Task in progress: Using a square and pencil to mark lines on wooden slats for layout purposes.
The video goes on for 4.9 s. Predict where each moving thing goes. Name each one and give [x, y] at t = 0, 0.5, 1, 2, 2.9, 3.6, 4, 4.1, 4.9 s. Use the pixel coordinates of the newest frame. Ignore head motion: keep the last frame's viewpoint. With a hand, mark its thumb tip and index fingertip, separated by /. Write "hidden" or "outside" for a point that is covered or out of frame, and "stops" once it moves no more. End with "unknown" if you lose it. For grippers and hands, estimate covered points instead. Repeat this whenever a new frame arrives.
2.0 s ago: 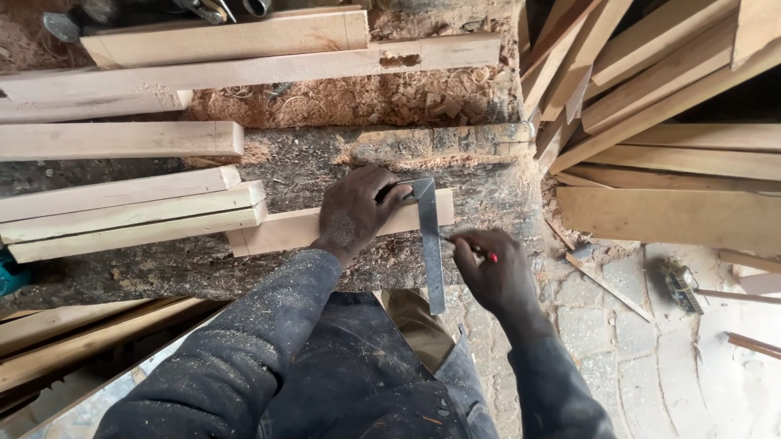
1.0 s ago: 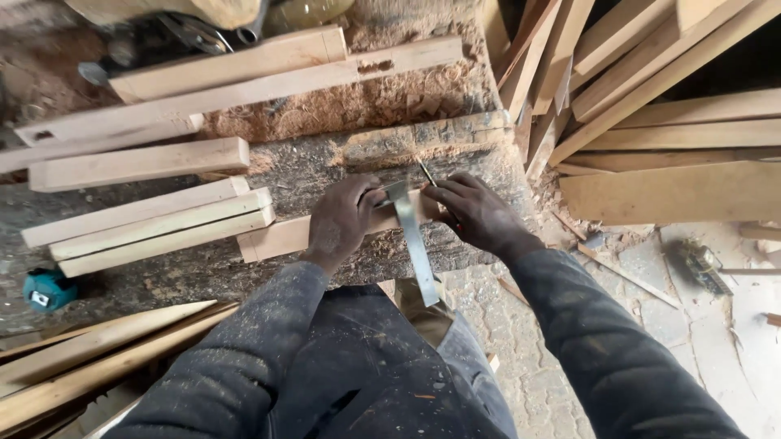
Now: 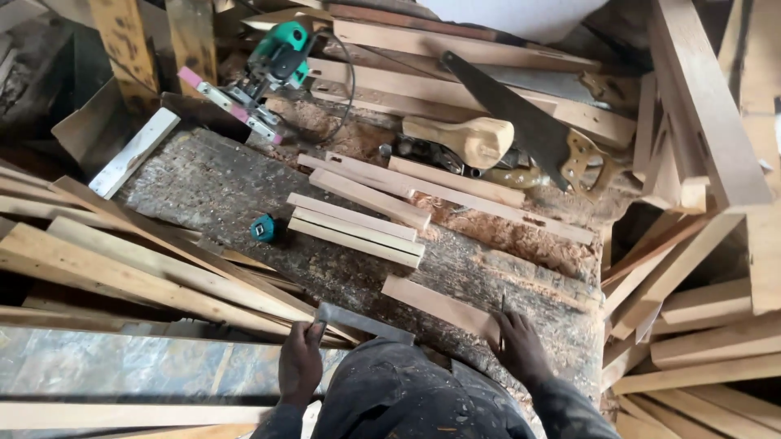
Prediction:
metal try square: [354, 321] [315, 310] [307, 286] [300, 284] [299, 283] [301, 285] [301, 269] [303, 268] [313, 280]
pencil with red end: [503, 312] [519, 307] [421, 207] [395, 220] [403, 188] [300, 145] [383, 196] [394, 210] [424, 221]
short pinkish wooden slat: [443, 309] [456, 294] [367, 200] [354, 188] [356, 192] [280, 179] stops
short pale wooden slat: [353, 217] [353, 217] [353, 217] [353, 217] [353, 217] [353, 217] [353, 217] [353, 217] [367, 225]
left hand: [316, 325]/[315, 330] [273, 319]/[278, 329] [269, 285]/[274, 295] [261, 281]/[264, 291] [260, 279]/[264, 292] [261, 283]/[264, 296] [261, 267]/[266, 279] [266, 260]/[271, 272] [275, 274]/[280, 287]
right hand: [486, 340]/[492, 314] [495, 338]/[508, 310] [405, 231]/[411, 212] [385, 244]/[385, 227] [381, 211]/[392, 195] [295, 178]/[293, 154] [372, 220]/[372, 206] [381, 231]/[387, 216] [416, 234]/[415, 237]

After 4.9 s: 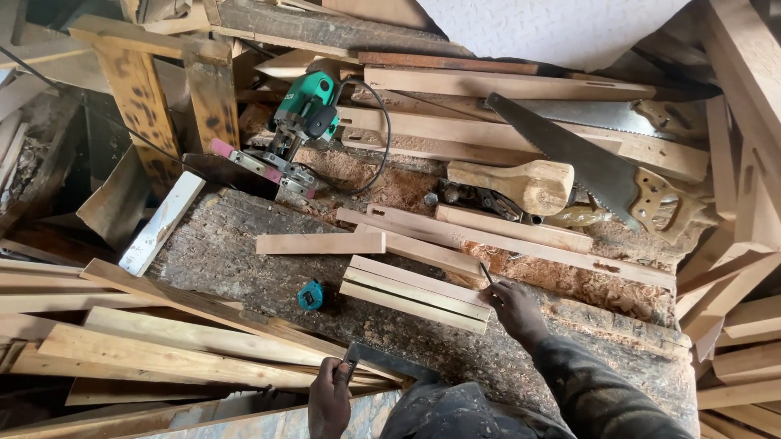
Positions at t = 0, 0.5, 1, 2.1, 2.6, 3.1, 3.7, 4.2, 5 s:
metal try square: [382, 360] [386, 361] [408, 359] [609, 425] [603, 433] stops
pencil with red end: [491, 280] [533, 300] [597, 341] [685, 429] outside outside outside outside [652, 410]
short pale wooden slat: [421, 282] [459, 288] [513, 316] [538, 388] [521, 382] [523, 382] [524, 383] stops
left hand: [343, 361]/[347, 371] [345, 361]/[349, 371] [373, 357]/[371, 361] [589, 370]/[580, 377] [587, 384]/[583, 379] stops
right hand: [485, 296]/[483, 297] [519, 329]/[521, 309] [587, 366]/[585, 349] outside/[668, 423] outside outside outside/[664, 435] outside/[627, 434] [643, 420]/[636, 401]

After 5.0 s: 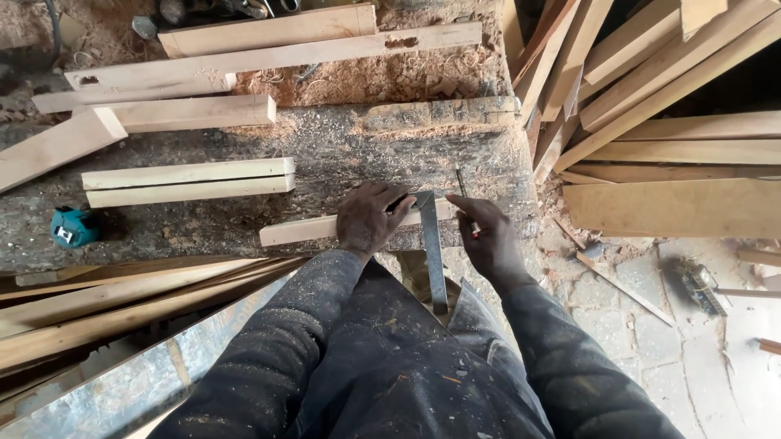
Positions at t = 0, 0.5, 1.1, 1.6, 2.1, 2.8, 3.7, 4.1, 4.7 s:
metal try square: [431, 244] [411, 212] [419, 214] [422, 211] [422, 211] [425, 209] [418, 218] [439, 210] [440, 206]
pencil with red end: [466, 201] [437, 167] [478, 230] [458, 196] [455, 190] [456, 207] [446, 172] [441, 158] [509, 183]
short pale wooden slat: [358, 223] [349, 198] [347, 194] [349, 193] [351, 192] [352, 190] [360, 200] [364, 198] [365, 187]
left hand: [411, 200]/[407, 192] [389, 169]/[383, 171] [402, 169]/[399, 165] [403, 171]/[400, 164] [405, 170]/[402, 163] [407, 161]/[402, 161] [401, 174]/[392, 174] [423, 166]/[414, 167] [420, 164]/[414, 165]
right hand: [460, 215]/[449, 199] [437, 191]/[430, 185] [466, 229]/[463, 215] [452, 198]/[448, 184] [450, 192]/[446, 178] [451, 205]/[443, 205] [447, 217]/[443, 191] [446, 189]/[441, 179] [479, 202]/[499, 169]

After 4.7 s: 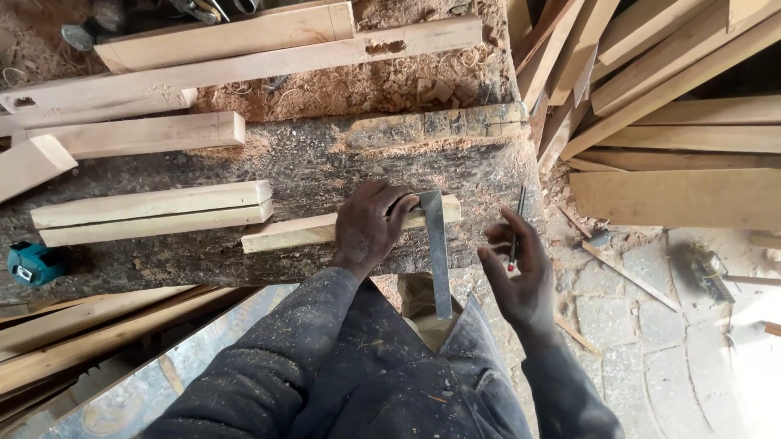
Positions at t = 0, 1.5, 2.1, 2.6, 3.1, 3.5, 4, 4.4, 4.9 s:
metal try square: [437, 246] [435, 255] [436, 257] [432, 260] [422, 242] [420, 246] stops
pencil with red end: [516, 228] [474, 247] [480, 203] [449, 205] [467, 205] [481, 244] [463, 251] stops
short pale wooden slat: [351, 226] [349, 228] [350, 228] [344, 247] [341, 232] stops
left hand: [413, 200]/[407, 196] [414, 206]/[407, 200] [419, 206]/[408, 201] [397, 204]/[393, 208] [389, 196]/[382, 190] [393, 198]/[389, 192] [398, 204]/[393, 192] stops
right hand: [481, 250]/[503, 209] [463, 245]/[457, 245] [468, 237]/[463, 206] [436, 230]/[433, 216] [455, 222]/[447, 210] [471, 250]/[463, 223] [459, 257]/[453, 235] stops

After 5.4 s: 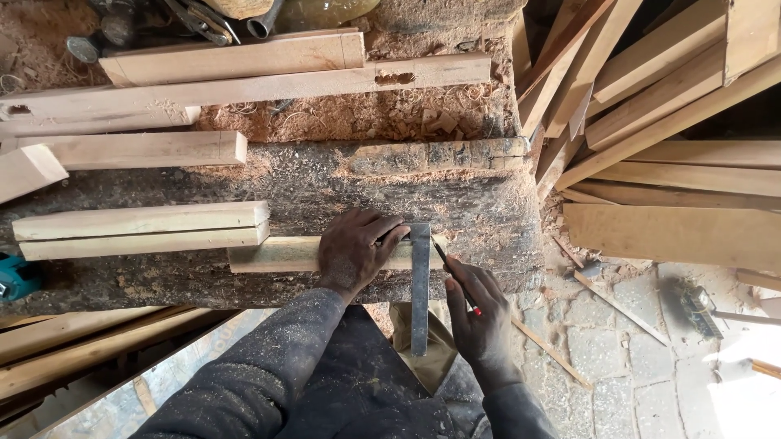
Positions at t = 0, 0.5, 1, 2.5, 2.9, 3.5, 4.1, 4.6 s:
metal try square: [420, 282] [420, 283] [421, 282] [375, 287] [267, 308] [179, 316] [207, 353] [416, 293]
pencil with red end: [455, 277] [453, 315] [485, 235] [429, 220] [306, 233] hidden hidden [491, 227]
short pale wooden slat: [338, 255] [339, 254] [339, 255] [323, 257] [331, 259] [428, 273] [374, 272] [351, 276]
left hand: [405, 232]/[398, 219] [403, 232]/[398, 220] [407, 227]/[399, 223] [339, 243]/[335, 244] [186, 317]/[197, 314] [75, 361]/[103, 351] [81, 372]/[104, 358] [385, 247]/[381, 246]
right hand: [449, 283]/[445, 261] [450, 312]/[439, 315] [471, 246]/[461, 228] [416, 256]/[416, 238] [324, 279]/[307, 251] [422, 261]/[432, 266] [473, 265]/[498, 269] [456, 265]/[463, 246]

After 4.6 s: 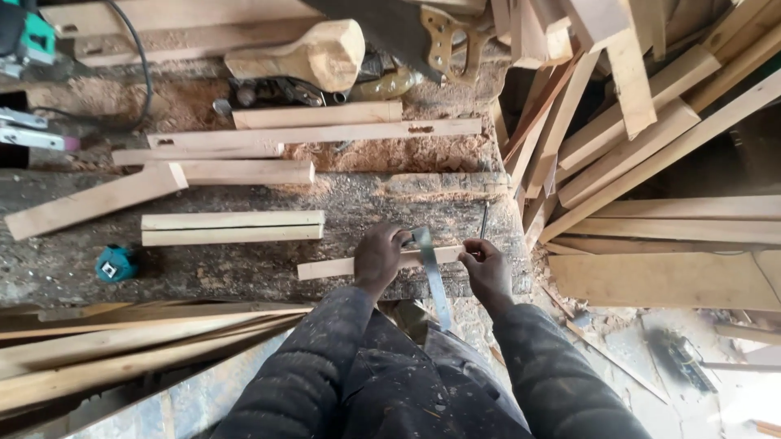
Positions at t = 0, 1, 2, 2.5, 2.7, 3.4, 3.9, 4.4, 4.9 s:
metal try square: [432, 271] [446, 280] [448, 279] [447, 282] [447, 280] [432, 258] stops
pencil with red end: [483, 227] [510, 276] [471, 289] [483, 238] [465, 242] [473, 233] [496, 254] [463, 243] [464, 262]
short pale wooden slat: [382, 262] [379, 259] [381, 259] [379, 260] [379, 259] [372, 242] stops
left hand: [410, 234]/[405, 238] [430, 239]/[426, 233] [431, 241]/[425, 238] [430, 242]/[424, 240] [431, 240]/[424, 240] [421, 219]/[415, 219] stops
right hand: [460, 256]/[464, 243] [508, 275]/[514, 283] [475, 295]/[467, 286] [480, 243]/[473, 232] [463, 268]/[458, 245] [461, 236]/[460, 219] [483, 252]/[486, 249] [456, 243]/[454, 237] [457, 261]/[454, 264]

